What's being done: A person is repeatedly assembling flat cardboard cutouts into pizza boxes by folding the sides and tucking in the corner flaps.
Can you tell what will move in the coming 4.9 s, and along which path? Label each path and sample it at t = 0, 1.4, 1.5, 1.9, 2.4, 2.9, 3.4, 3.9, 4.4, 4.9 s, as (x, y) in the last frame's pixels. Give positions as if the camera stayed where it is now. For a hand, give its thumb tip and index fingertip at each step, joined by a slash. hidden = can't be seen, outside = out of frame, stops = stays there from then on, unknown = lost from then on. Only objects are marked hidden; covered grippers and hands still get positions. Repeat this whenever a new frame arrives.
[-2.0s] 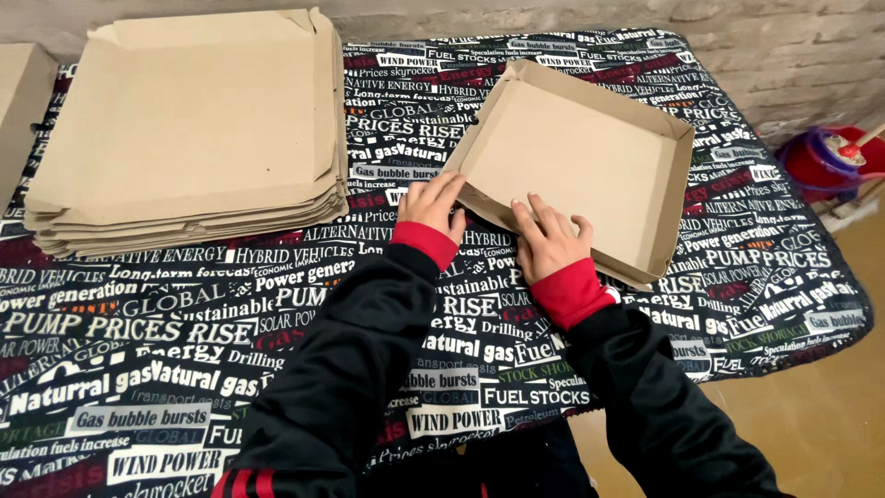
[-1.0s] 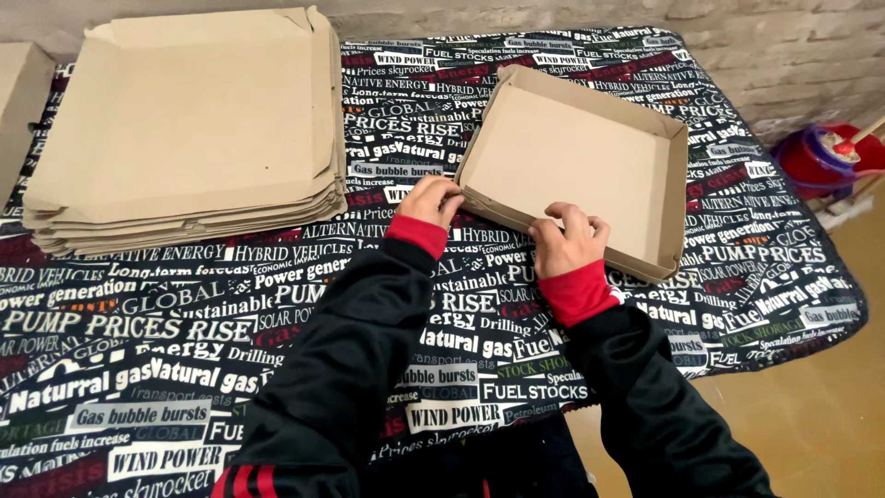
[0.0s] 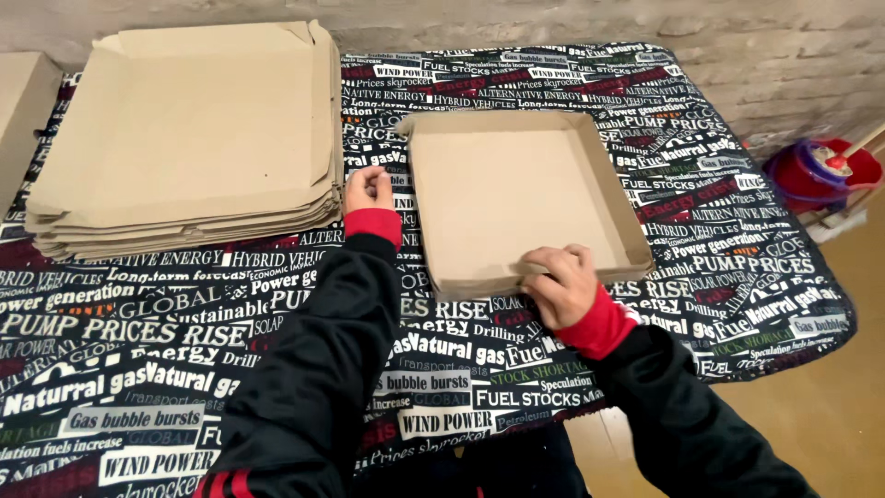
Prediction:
brown cardboard pizza box: (519, 202) (549, 165) (548, 167) (551, 165) (552, 165) (549, 166) (549, 165) (552, 163) (549, 166) (549, 171)
left hand: (388, 177)/(387, 172) (427, 195)/(423, 183) (427, 195)/(423, 183) (434, 201)/(434, 178) (436, 207)/(439, 181) (421, 195)/(426, 183) (437, 184)/(436, 176) (436, 191)/(450, 184) (421, 195)/(434, 188) (436, 192)/(434, 184)
right hand: (527, 277)/(531, 277) (504, 256)/(511, 227) (505, 257)/(510, 229) (505, 257)/(509, 230) (505, 258)/(510, 230) (506, 258)/(510, 230) (503, 257)/(507, 230) (503, 258)/(508, 230) (511, 229)/(515, 227) (513, 227)/(516, 230)

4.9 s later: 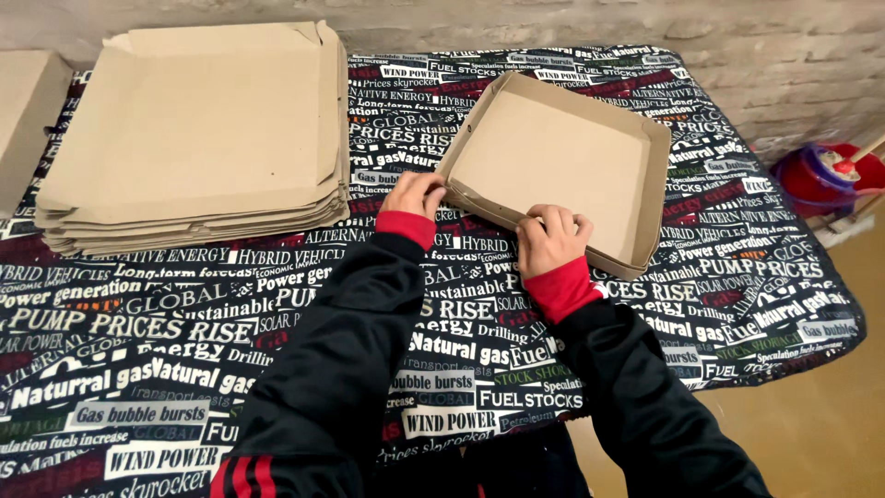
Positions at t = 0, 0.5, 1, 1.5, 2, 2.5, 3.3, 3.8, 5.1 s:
brown cardboard pizza box: (557, 170) (565, 171) (564, 174) (562, 174) (565, 176) (569, 170) (588, 149) (576, 182) (564, 174)
left hand: (443, 190)/(441, 182) (457, 205)/(458, 202) (457, 199)/(451, 192) (456, 207)/(450, 186) (458, 207)/(449, 195) (464, 207)/(453, 195) (506, 227)/(487, 179) (491, 213)/(483, 181) (489, 227)/(469, 175)
right hand: (520, 225)/(523, 229) (524, 230)/(527, 234) (515, 236)/(520, 240) (512, 218)/(514, 211) (472, 201)/(467, 193) (477, 169)/(481, 162) (712, 117)/(699, 123) (692, 230)/(715, 224) (611, 272)/(638, 251)

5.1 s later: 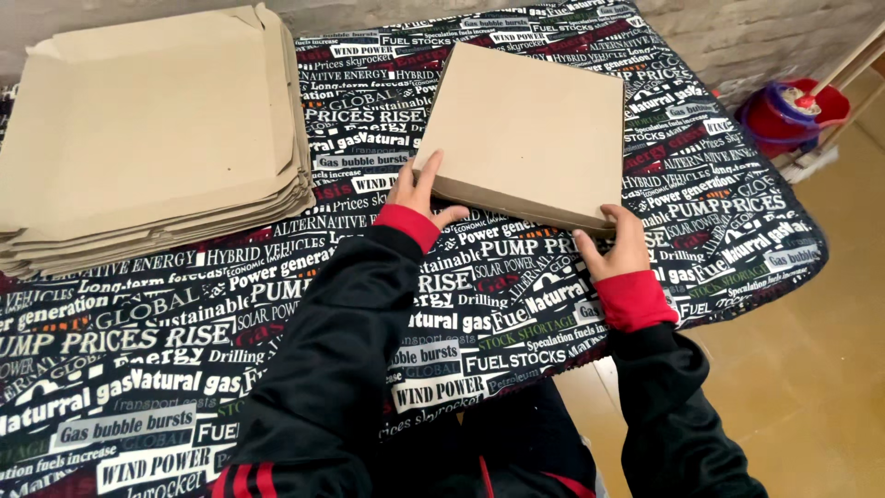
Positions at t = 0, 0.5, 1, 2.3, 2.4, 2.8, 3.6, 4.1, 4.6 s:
brown cardboard pizza box: (526, 136) (523, 166) (523, 196) outside outside outside stops
brown cardboard pizza box: (149, 122) (149, 122) (149, 122) (149, 122) (149, 122) (149, 122) (150, 115) (426, 113) (510, 121)
left hand: (460, 200)/(434, 150) (416, 214)/(415, 169) (387, 258)/(383, 223) outside outside outside (173, 190)/(175, 200) (440, 181)/(455, 170) (503, 209)/(509, 194)
right hand: (584, 229)/(608, 206) (603, 251)/(620, 221) (641, 286)/(685, 256) (574, 271)/(582, 261) (574, 273)/(582, 261) (575, 271)/(581, 261) (575, 278)/(576, 269) (576, 274)/(578, 262) (542, 236)/(547, 196)

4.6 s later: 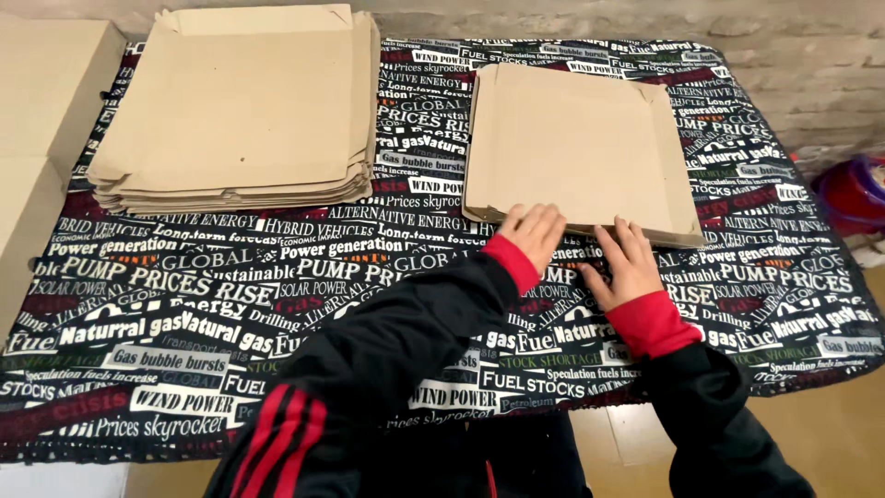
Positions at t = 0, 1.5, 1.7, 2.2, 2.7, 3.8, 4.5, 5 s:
brown cardboard pizza box: (578, 149) (573, 155) (575, 154) (579, 153) (579, 155) (585, 137) (568, 146) (560, 148)
left hand: (553, 234)/(563, 220) (473, 231)/(474, 194) (484, 235)/(491, 195) (493, 235)/(511, 188) (469, 215)/(470, 210) (421, 188)/(424, 180) (435, 200)/(434, 190) (444, 200)/(445, 197)
right hand: (587, 268)/(600, 229) (515, 237)/(515, 223) (520, 237)/(522, 222) (520, 237)/(521, 225) (522, 223)/(530, 225) (686, 238)/(681, 225) (554, 212)/(555, 199) (540, 220)/(535, 216)

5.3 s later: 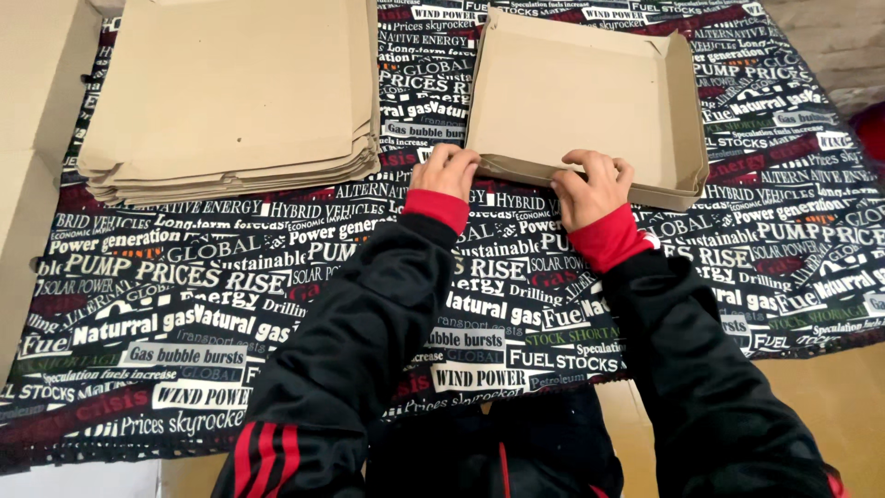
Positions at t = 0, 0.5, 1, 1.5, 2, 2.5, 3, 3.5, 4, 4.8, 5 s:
brown cardboard pizza box: (586, 105) (584, 108) (582, 111) (552, 109) (603, 99) (595, 110) (580, 113) (591, 117) (590, 119) (544, 105) (579, 96)
left hand: (473, 167)/(474, 161) (475, 166)/(471, 162) (460, 158)/(459, 148) (440, 157)/(434, 139) (441, 163)/(435, 144) (447, 170)/(443, 148) (462, 171)/(462, 165) (484, 170)/(479, 154) (486, 176)/(476, 166) (439, 154)/(432, 147) (436, 156)/(430, 148)
right hand: (554, 180)/(559, 182) (552, 181)/(557, 184) (544, 189)/(543, 187) (624, 177)/(621, 171) (613, 202)/(615, 176) (587, 184)/(586, 174) (564, 199)/(552, 189) (559, 187)/(562, 190) (556, 194)/(558, 197) (546, 202)/(553, 181) (616, 204)/(615, 188)

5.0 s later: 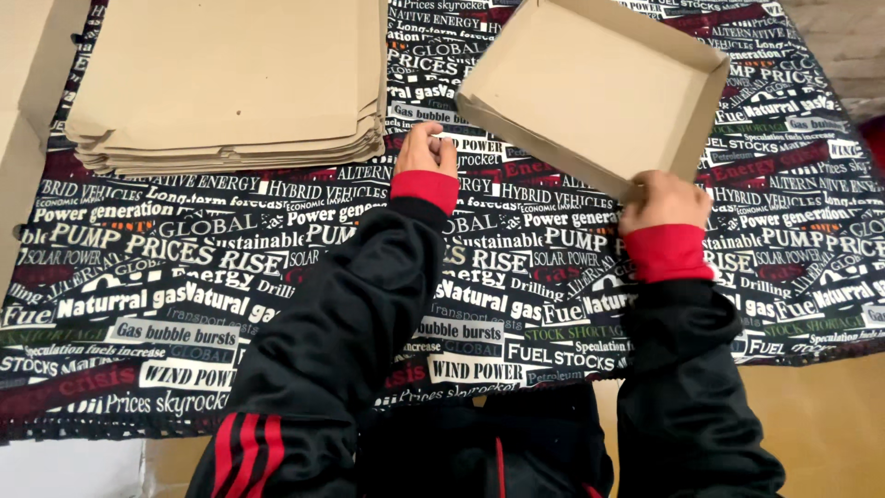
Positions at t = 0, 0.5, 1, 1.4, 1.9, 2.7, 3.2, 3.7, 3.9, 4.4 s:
brown cardboard pizza box: (595, 89) (613, 98) (607, 124) (608, 121) (605, 122) (606, 123) (610, 130) (607, 122) stops
left hand: (445, 142)/(439, 133) (461, 154)/(459, 151) (487, 168)/(489, 163) (498, 172)/(491, 172) (486, 167)/(480, 171) (499, 171)/(491, 178) (508, 179)/(500, 182) (494, 162)/(494, 157) (499, 169)/(495, 162) (510, 209)/(501, 161)
right hand: (624, 201)/(624, 185) (591, 182)/(589, 166) (589, 212)/(573, 197) (568, 212)/(557, 193) (563, 216)/(552, 193) (561, 212)/(551, 194) (560, 215)/(551, 200) (564, 195)/(557, 186) (540, 193)/(538, 181) (507, 194)/(506, 181)

